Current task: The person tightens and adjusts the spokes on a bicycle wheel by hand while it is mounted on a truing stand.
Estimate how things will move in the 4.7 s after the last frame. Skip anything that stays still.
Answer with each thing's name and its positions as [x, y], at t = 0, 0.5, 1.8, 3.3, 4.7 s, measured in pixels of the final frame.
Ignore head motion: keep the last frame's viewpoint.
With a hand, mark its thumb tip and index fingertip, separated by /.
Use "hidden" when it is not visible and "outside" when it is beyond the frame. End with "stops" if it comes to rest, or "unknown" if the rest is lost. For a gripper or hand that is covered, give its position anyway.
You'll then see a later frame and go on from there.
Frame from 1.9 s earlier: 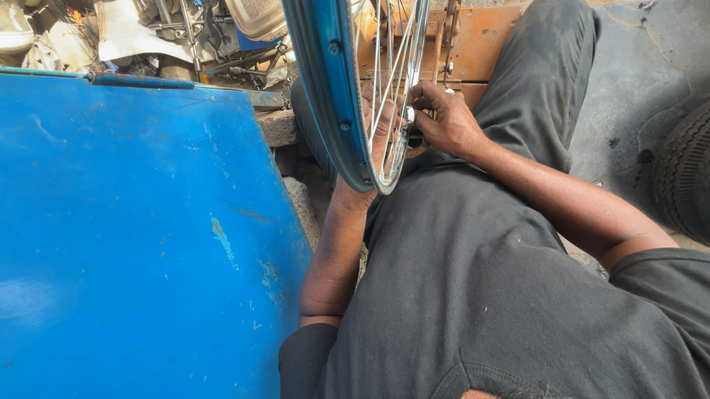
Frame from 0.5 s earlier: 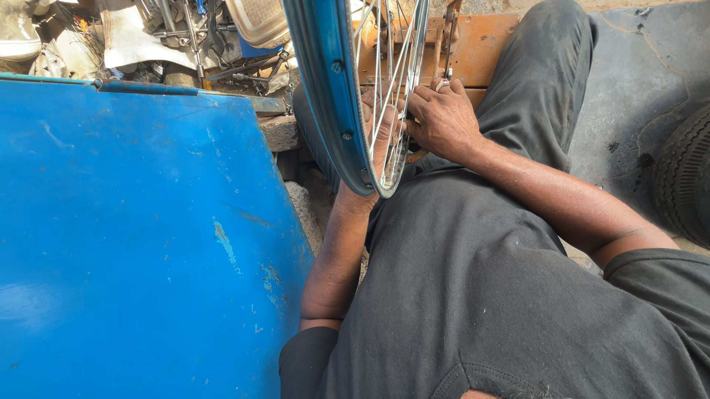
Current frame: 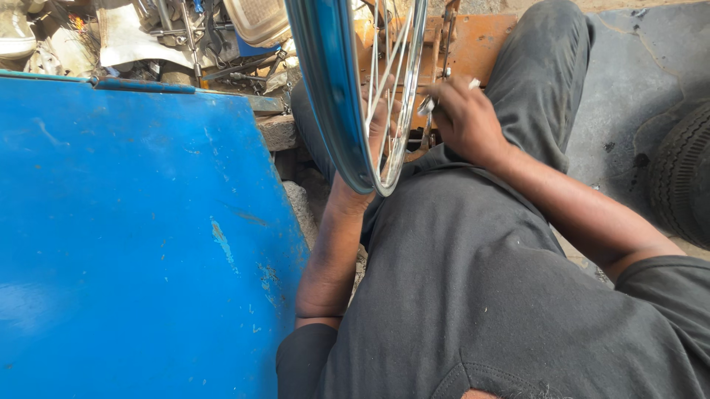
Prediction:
blue-rimmed spoked bicycle wheel: [359, 86] [361, 85] [362, 40] outside [359, 62]
small round metal spoke wrench: [426, 106] [408, 125] hidden hidden [397, 139]
left hand: [380, 114]/[387, 91] [397, 121]/[392, 99] [392, 110]/[397, 100] [390, 126]/[396, 103] [397, 129]/[392, 104]
right hand: [432, 113]/[425, 102] [410, 121]/[406, 111] [398, 130]/[408, 118] [393, 129]/[411, 135] [397, 147]/[397, 124]

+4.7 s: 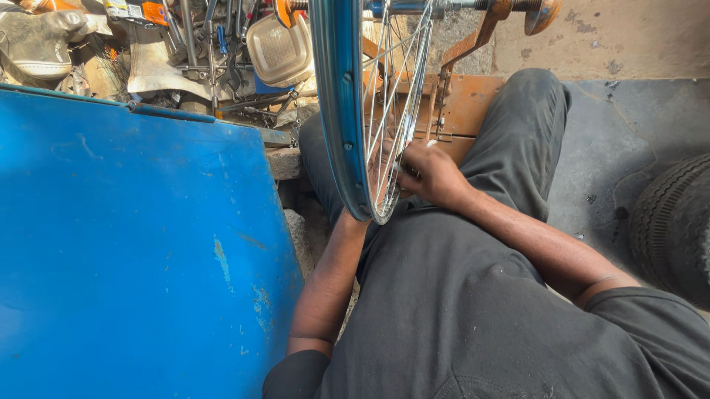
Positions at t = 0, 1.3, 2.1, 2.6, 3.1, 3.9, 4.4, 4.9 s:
blue-rimmed spoked bicycle wheel: [368, 98] [358, 125] [350, 128] [350, 128] [351, 129] [355, 127] [360, 116] [356, 121]
small round metal spoke wrench: [397, 167] [451, 134] [450, 141] [444, 169] [447, 162] [448, 158] [442, 162] [431, 149]
left hand: [398, 157]/[396, 135] [397, 130]/[379, 101] [406, 203]/[375, 166] [413, 201]/[384, 173] [412, 198]/[387, 174] [410, 199]/[387, 176] [394, 240]/[360, 196] [411, 217]/[379, 194]
right hand: [397, 175]/[398, 154] [460, 140]/[452, 122] [458, 141]/[450, 130] [448, 162]/[435, 163] [455, 155]/[439, 157] [451, 152]/[442, 147] [447, 158]/[439, 155] [436, 146]/[432, 140]

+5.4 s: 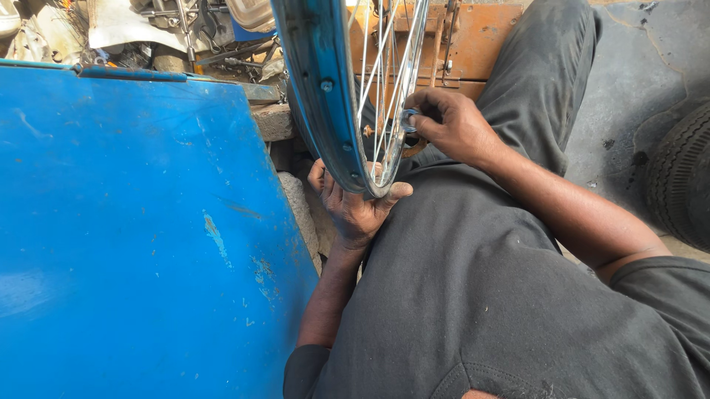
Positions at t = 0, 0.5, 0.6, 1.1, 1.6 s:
small round metal spoke wrench: [409, 120] [398, 123] [397, 124] [397, 126] [402, 134]
right hand: [412, 119]/[410, 108] [398, 128]/[403, 115] [397, 129]/[403, 117] [397, 133]/[391, 115] [409, 133]/[408, 118]

